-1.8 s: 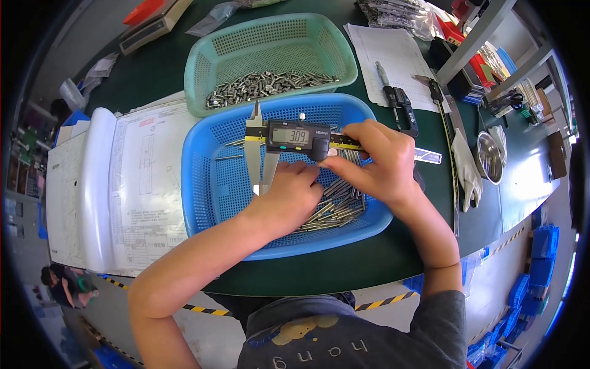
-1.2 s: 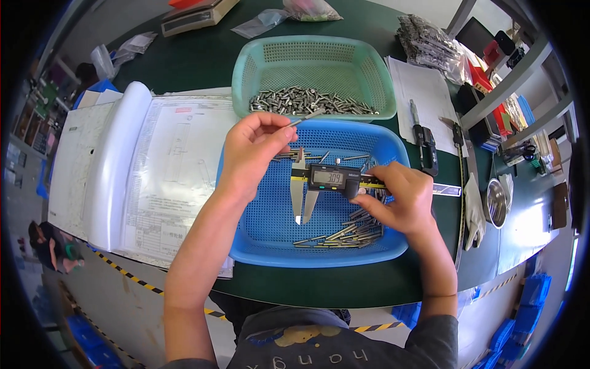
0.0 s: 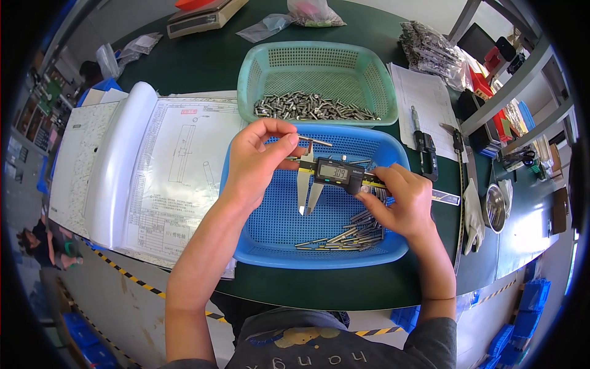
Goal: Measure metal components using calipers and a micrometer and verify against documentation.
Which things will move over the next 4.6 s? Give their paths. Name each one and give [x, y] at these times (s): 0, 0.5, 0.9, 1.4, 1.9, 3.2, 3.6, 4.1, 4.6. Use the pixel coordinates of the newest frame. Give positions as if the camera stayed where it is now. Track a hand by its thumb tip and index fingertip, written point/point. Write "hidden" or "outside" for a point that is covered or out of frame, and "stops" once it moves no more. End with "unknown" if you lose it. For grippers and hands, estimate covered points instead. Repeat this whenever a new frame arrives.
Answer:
digital caliper: [348, 176] [349, 178] [347, 179] [347, 180] [356, 164] [347, 179] stops
left hand: [295, 136]/[294, 130] [298, 138]/[296, 129] [294, 138]/[294, 134] [292, 136]/[292, 136] [304, 170]/[303, 159] [289, 126]/[287, 131] [291, 128]/[289, 133] stops
right hand: [360, 194]/[376, 177] [365, 196]/[377, 178] [362, 196]/[376, 178] [361, 196]/[375, 178] [363, 187]/[385, 168] [357, 197]/[376, 178] stops

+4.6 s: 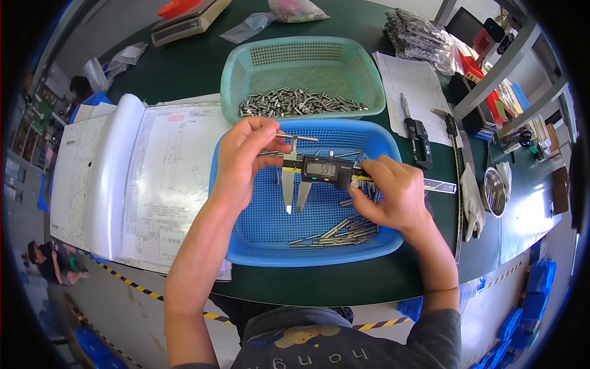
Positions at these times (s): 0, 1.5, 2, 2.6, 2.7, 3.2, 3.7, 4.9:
digital caliper: [337, 172] [363, 154] [338, 173] [338, 172] [338, 172] [338, 175] [331, 175] [343, 174]
steel pin: hidden hidden [296, 138] [298, 141] [298, 141] [299, 144] [286, 144] hidden
left hand: [273, 127]/[275, 127] [319, 189]/[313, 185] [284, 136]/[286, 134] [285, 137]/[286, 137] [283, 138]/[285, 137] [284, 140]/[287, 133] [271, 142]/[271, 138] [285, 135]/[285, 133]
right hand: [354, 189]/[367, 170] [362, 177]/[381, 160] [350, 191]/[367, 168] [350, 190]/[365, 169] [350, 190]/[365, 169] [354, 191]/[366, 172] [346, 194]/[365, 173] [350, 192]/[371, 170]

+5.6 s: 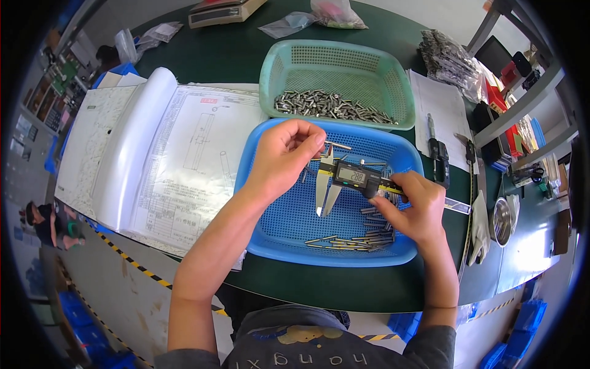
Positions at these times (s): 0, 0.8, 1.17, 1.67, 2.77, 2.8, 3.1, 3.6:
left hand: [323, 136]/[322, 137] [322, 139]/[322, 138] [323, 136]/[322, 138] [322, 136]/[322, 138] [322, 176]/[326, 167] [333, 187]/[337, 178] [361, 213]/[364, 204] [340, 164]/[340, 158]
right hand: [372, 199]/[394, 183] [372, 199]/[391, 183] [372, 198]/[391, 182] [377, 199]/[390, 182] [393, 176]/[402, 182] [400, 171]/[403, 180] [405, 168]/[403, 179] [378, 190]/[400, 173]

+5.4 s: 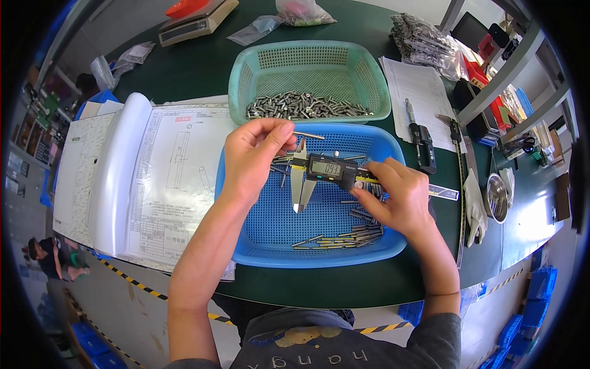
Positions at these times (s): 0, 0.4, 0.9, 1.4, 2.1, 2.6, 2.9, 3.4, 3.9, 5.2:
digital caliper: [342, 173] [343, 172] [345, 172] [345, 178] [452, 100] [437, 125] [438, 137] stops
grey and black digital micrometer: [427, 210] [427, 210] [427, 210] [427, 210] [427, 210] [427, 210] [427, 210] [430, 214] [426, 223] [405, 122]
steel pin: hidden [306, 136] [308, 137] [305, 144] [297, 147] [299, 147] [317, 148] [336, 147] [345, 156] [323, 136]
right hand: [355, 190]/[370, 169] [355, 189]/[370, 169] [360, 190]/[371, 170] [356, 193]/[367, 174] [448, 118]/[453, 117] [437, 136]/[440, 137] [441, 148]/[445, 148] [441, 198]/[446, 182] [435, 190]/[442, 201] [427, 104]/[379, 115]

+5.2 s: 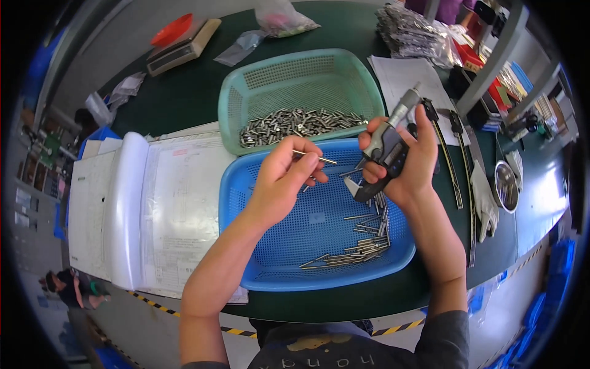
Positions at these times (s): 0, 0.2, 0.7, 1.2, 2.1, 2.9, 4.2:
grey and black digital micrometer: [387, 148] [385, 153] [384, 157] [383, 154] [375, 156] [382, 153] [385, 156]
steel pin: [315, 157] [322, 167] [319, 168] [332, 179] [341, 173] [332, 181] [326, 180]
left hand: [316, 155]/[319, 155] [324, 164]/[326, 164] [320, 166]/[322, 166] [335, 180]/[336, 177] [343, 176]/[343, 174] [335, 183]/[336, 180] [329, 181]/[331, 177]
right hand: [420, 105]/[370, 126] [409, 107]/[361, 130] [409, 104]/[356, 139] [410, 107]/[359, 138] [416, 107]/[371, 133] [409, 109]/[357, 136] [404, 109]/[355, 136]

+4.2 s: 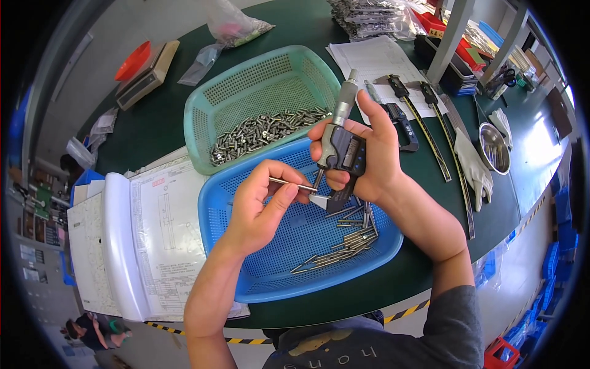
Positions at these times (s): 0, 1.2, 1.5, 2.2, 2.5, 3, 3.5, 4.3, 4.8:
steel pin: [293, 184] [289, 182] [293, 183] [293, 184] [295, 185] [307, 180] [298, 185] [294, 187] [299, 190]
left hand: [295, 185]/[298, 180] [292, 185]/[293, 178] [296, 186]/[297, 179] [294, 187]/[295, 179] [301, 190]/[300, 180] [317, 190]/[313, 178] [307, 192]/[301, 183] [298, 194]/[297, 182] [302, 196]/[299, 187]
right hand: [361, 93]/[314, 134] [360, 88]/[311, 135] [359, 94]/[313, 134] [360, 89]/[310, 135] [361, 91]/[315, 137] [370, 88]/[327, 129] [361, 98]/[317, 131] [354, 91]/[309, 135] [360, 97]/[311, 137]

